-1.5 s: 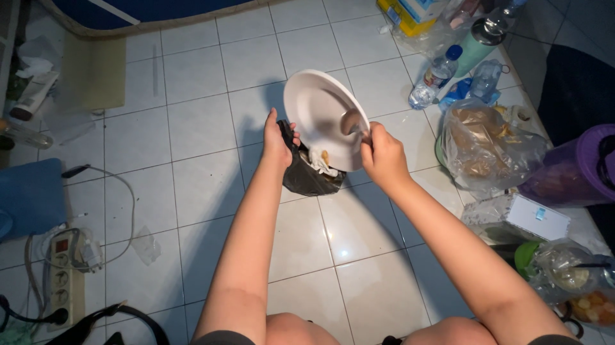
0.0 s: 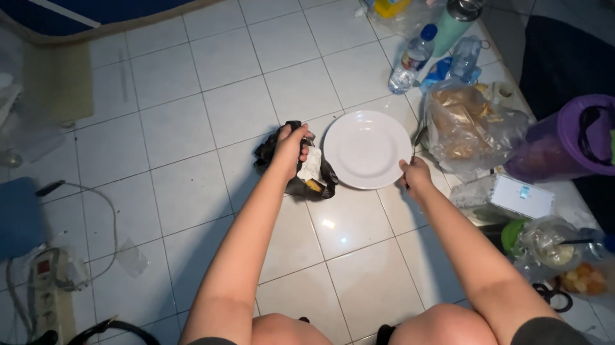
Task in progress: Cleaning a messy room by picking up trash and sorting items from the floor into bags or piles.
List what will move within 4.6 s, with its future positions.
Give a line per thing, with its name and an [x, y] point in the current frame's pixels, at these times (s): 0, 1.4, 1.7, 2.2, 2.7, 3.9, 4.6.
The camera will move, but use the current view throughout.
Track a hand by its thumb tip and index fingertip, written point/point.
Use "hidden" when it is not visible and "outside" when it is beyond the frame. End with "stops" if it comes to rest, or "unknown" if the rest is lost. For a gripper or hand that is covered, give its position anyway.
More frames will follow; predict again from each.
white plate: [367, 149] [366, 163] stops
metal spoon: [416, 144] [382, 161] [382, 161] [389, 167] stops
black plastic trash bag: [303, 170] [305, 168] [306, 168] [307, 167] [319, 136] [423, 71] [431, 29]
left hand: [305, 126]/[303, 128] [297, 123]/[294, 123] [298, 122]/[296, 124] [298, 119]/[296, 120] [296, 87]/[296, 91] [419, 38]/[422, 20] [417, 22]/[424, 14]
right hand: [400, 160]/[399, 161] [393, 174]/[394, 170] [388, 174]/[394, 166] [324, 176]/[332, 174] [355, 126]/[357, 115] [470, 73]/[481, 55] [486, 98]/[488, 84]

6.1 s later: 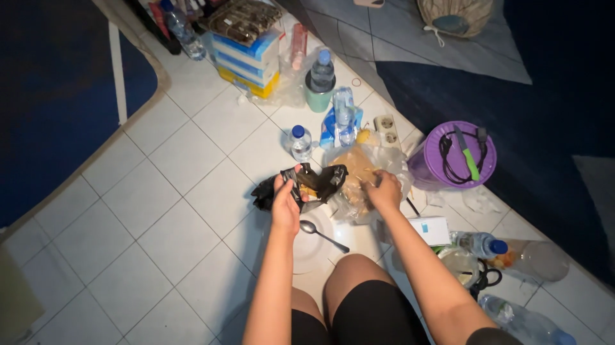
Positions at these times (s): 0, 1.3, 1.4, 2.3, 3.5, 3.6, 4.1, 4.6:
black plastic trash bag: [306, 188] [303, 180] [302, 182] [312, 240] outside outside outside [497, 339]
left hand: [289, 180]/[293, 168] [297, 175]/[301, 167] [296, 177]/[300, 168] [268, 246]/[271, 228] [458, 327]/[448, 306] [466, 323]/[453, 301] [498, 339]/[486, 299] [522, 301]/[496, 283]
right hand: [365, 180]/[376, 171] [330, 171]/[330, 168] [319, 179]/[314, 174] [363, 205]/[373, 187] outside/[578, 332] outside/[581, 330] [570, 331]/[590, 314] [535, 317]/[574, 297]

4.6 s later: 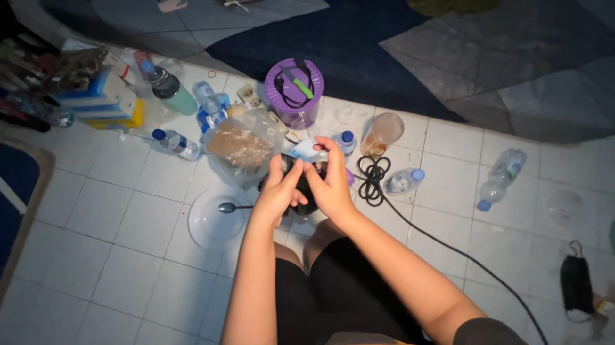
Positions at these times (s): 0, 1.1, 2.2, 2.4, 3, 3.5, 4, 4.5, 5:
black plastic trash bag: [300, 195] [240, 180] [277, 183] [308, 185] [400, 202] [421, 197] [413, 197] [427, 211] [470, 228]
green tumbler topped with a plastic-wrapped cup: hidden [330, 175] [346, 177] [377, 180] [470, 194] [468, 181] [465, 180] [483, 185] [483, 185]
left hand: [299, 163]/[294, 162] [259, 152]/[261, 161] [308, 164]/[306, 168] [343, 165]/[336, 166] [438, 198]/[431, 195] [457, 200]/[452, 201] [452, 197]/[447, 198] [484, 211]/[474, 209] [475, 212]/[469, 199]
right hand: [307, 167]/[316, 141] [342, 175]/[347, 155] [337, 186]/[355, 156] [369, 195]/[387, 159] [457, 199]/[491, 178] [457, 185]/[491, 169] [445, 185]/[495, 171] [470, 219]/[489, 211] [524, 232]/[534, 228]

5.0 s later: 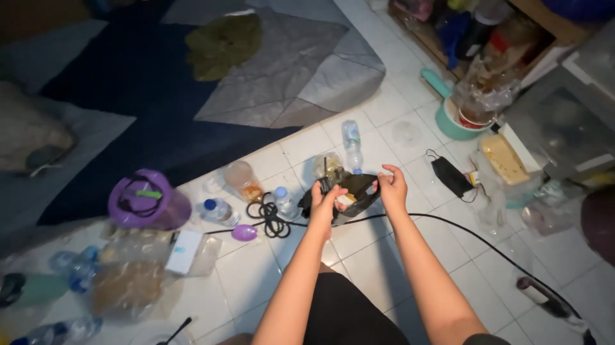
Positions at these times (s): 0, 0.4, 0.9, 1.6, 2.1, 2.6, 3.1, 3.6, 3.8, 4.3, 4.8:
black plastic trash bag: [348, 196] [340, 198] [326, 178] [327, 170] [275, 186] [216, 248] [197, 292] [199, 297] [207, 291] [214, 310] [221, 287]
empty clear bottle with light blue cap and colorful label: [353, 146] [353, 146] [358, 135] [362, 107] [327, 133] [232, 201] [188, 237] [192, 265] [196, 273] [115, 270] [140, 275]
left hand: [336, 186]/[330, 179] [332, 192]/[327, 186] [330, 187]/[327, 181] [323, 170]/[322, 166] [207, 156]/[246, 151] [131, 203]/[187, 204] [58, 271]/[124, 258] [106, 247]/[153, 248] [160, 245]/[149, 247] [147, 252]/[146, 255] [161, 263]/[157, 260]
right hand: [379, 173]/[383, 165] [376, 166]/[379, 162] [354, 165]/[372, 161] [400, 116]/[400, 111] [393, 91]/[385, 98] [258, 179]/[258, 175] [204, 192]/[216, 188] [165, 263]/[168, 242] [176, 267]/[165, 252] [149, 283]/[148, 263] [167, 286]/[152, 273]

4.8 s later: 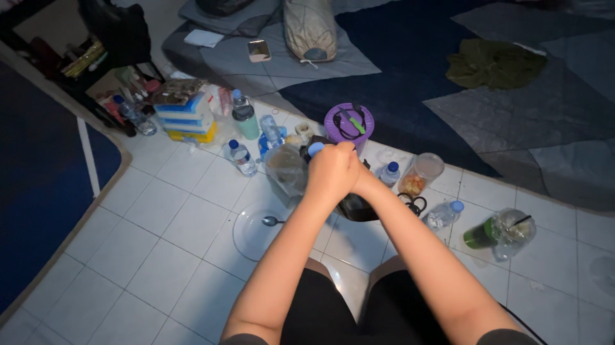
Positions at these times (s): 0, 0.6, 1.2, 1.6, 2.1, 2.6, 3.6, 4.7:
black plastic trash bag: [356, 204] [355, 207] [330, 195] [320, 209] [333, 197] [324, 184] [350, 182] [353, 185]
empty clear bottle with light blue cap and colorful label: [317, 153] [351, 205] [326, 189] [313, 202] [331, 197] [323, 185] [356, 181] hidden
left hand: [355, 153]/[352, 150] [349, 149]/[346, 144] [311, 142]/[304, 128] [282, 190]/[277, 197] [305, 183]/[310, 178] [301, 173]/[308, 171] [332, 179]/[339, 179] [357, 148]/[355, 175]
right hand: [323, 174]/[323, 159] [323, 176]/[323, 163] [335, 203]/[329, 180] [365, 206]/[356, 201] [368, 201]/[364, 198] [352, 184]/[350, 184] [364, 148]/[374, 139] [355, 146]/[377, 138]

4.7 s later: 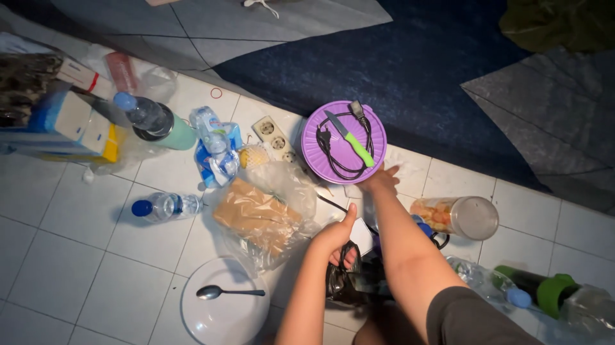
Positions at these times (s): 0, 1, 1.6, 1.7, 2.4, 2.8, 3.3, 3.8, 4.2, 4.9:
black plastic trash bag: [354, 282] [354, 279] [369, 291] [361, 292] [358, 293] [362, 278] [362, 285] [338, 299] [338, 286] [331, 279]
empty clear bottle with light blue cap and colorful label: hidden hidden [364, 292] [359, 292] [362, 293] [359, 280] [360, 284] [332, 293] [338, 286] [332, 278]
clear plastic wrapper scraps: [389, 171] [359, 186] [371, 177] [380, 182] hidden hidden hidden hidden hidden hidden
left hand: [354, 205]/[353, 252] [353, 203]/[354, 249] [339, 249]/[345, 264] [330, 250]/[337, 261] [312, 270]/[316, 263] [318, 280]/[317, 273] [324, 282]/[319, 274] [310, 278]/[307, 262] [298, 271]/[294, 258] [296, 263]/[286, 259]
right hand: [346, 179]/[380, 157] [356, 177]/[363, 175] [372, 182]/[382, 180] [377, 177]/[386, 175] [318, 291]/[317, 287] [316, 283]/[316, 280] [319, 284]/[320, 279] [338, 297]/[343, 290] [381, 275]/[388, 257] [374, 262]/[367, 247]

